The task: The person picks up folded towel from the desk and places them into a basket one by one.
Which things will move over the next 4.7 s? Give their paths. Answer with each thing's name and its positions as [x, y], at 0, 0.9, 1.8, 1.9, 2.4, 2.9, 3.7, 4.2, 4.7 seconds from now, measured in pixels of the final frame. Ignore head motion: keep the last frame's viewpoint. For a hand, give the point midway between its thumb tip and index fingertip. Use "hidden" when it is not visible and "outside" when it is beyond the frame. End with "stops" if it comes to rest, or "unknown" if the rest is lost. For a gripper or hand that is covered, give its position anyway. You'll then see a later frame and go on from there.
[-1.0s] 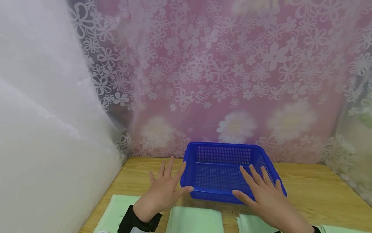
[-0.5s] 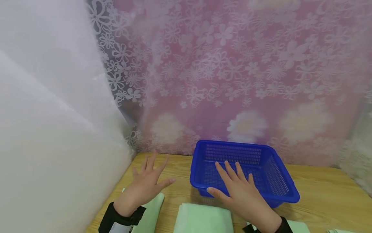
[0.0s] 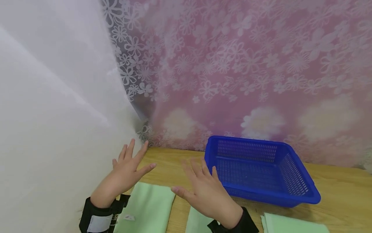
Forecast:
folded light green towel: [148, 210] [148, 210] [145, 209] [146, 208] [147, 206] [147, 204] [147, 204] [148, 202] [150, 199]
left hand: [155, 153] [151, 157] [150, 186] [150, 186] [149, 186] [147, 186] [145, 188] [146, 185] [146, 180]
right hand: [179, 172] [158, 189] [154, 213] [154, 212] [159, 209] [162, 205] [161, 209] [161, 210] [164, 206]

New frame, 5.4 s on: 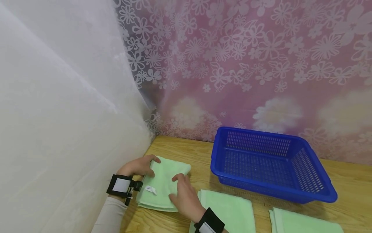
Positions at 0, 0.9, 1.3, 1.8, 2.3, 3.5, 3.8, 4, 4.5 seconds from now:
folded light green towel: [163, 184] [170, 166] [176, 162] [186, 160] [217, 155] [277, 148] [276, 148] [274, 147] [270, 148]
left hand: [160, 169] [162, 148] [165, 148] [176, 152] [206, 147] [260, 143] [259, 145] [257, 145] [254, 145]
right hand: [174, 187] [183, 167] [190, 161] [202, 157] [235, 155] [296, 149] [294, 149] [293, 150] [289, 150]

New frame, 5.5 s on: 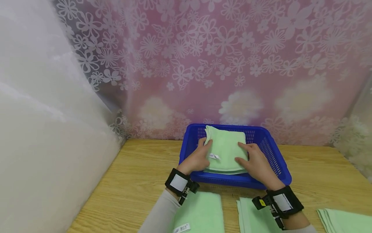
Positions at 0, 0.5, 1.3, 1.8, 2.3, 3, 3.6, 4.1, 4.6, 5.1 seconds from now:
folded light green towel: [226, 151] [225, 156] [225, 159] stops
left hand: [210, 149] [211, 154] [212, 160] [212, 161] [214, 163] [213, 164] [213, 166] [214, 163] [214, 156] [220, 143]
right hand: [239, 151] [238, 157] [238, 158] [238, 158] [237, 160] [239, 166] [239, 168] [237, 167] [237, 158] [235, 143]

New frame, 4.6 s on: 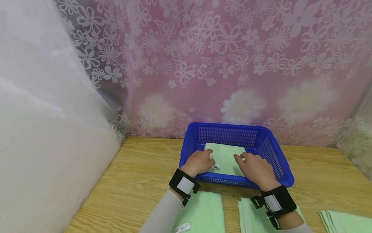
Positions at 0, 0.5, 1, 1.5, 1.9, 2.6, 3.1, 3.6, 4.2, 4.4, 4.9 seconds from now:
left hand: [216, 155] [222, 143] [222, 138] [218, 136] [220, 139] [204, 155] [188, 165] [186, 170] [194, 185] [198, 192] [192, 208]
right hand: [239, 158] [237, 143] [241, 137] [247, 133] [251, 134] [247, 144] [255, 152] [239, 163] [218, 188] [212, 194] [208, 210]

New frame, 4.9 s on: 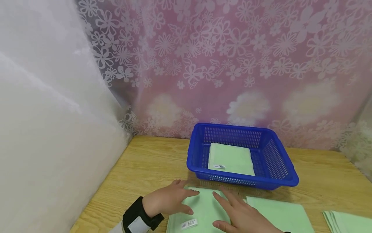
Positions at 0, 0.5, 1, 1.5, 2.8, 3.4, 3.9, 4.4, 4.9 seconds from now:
folded light green towel: [200, 212] [200, 212] [200, 212] [200, 212] [203, 204] [206, 191] [213, 180] [228, 162] [238, 144]
left hand: [199, 204] [192, 205] [190, 200] [188, 201] [194, 185] [187, 162] [200, 157] [213, 146] [222, 131]
right hand: [215, 206] [213, 217] [216, 216] [216, 214] [218, 202] [224, 186] [232, 172] [248, 155] [259, 138]

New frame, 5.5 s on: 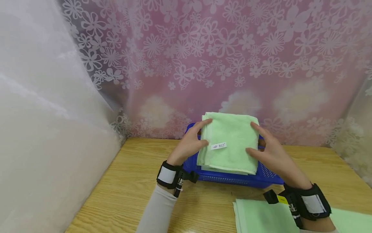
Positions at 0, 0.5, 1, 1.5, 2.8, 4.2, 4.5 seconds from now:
folded light green towel: [229, 143] [226, 147] [226, 149] [225, 152] [223, 156] stops
left hand: [213, 130] [212, 137] [210, 140] [209, 144] [210, 162] [226, 163] [225, 161]
right hand: [250, 135] [246, 140] [245, 143] [243, 147] [240, 157] [233, 162] [234, 160]

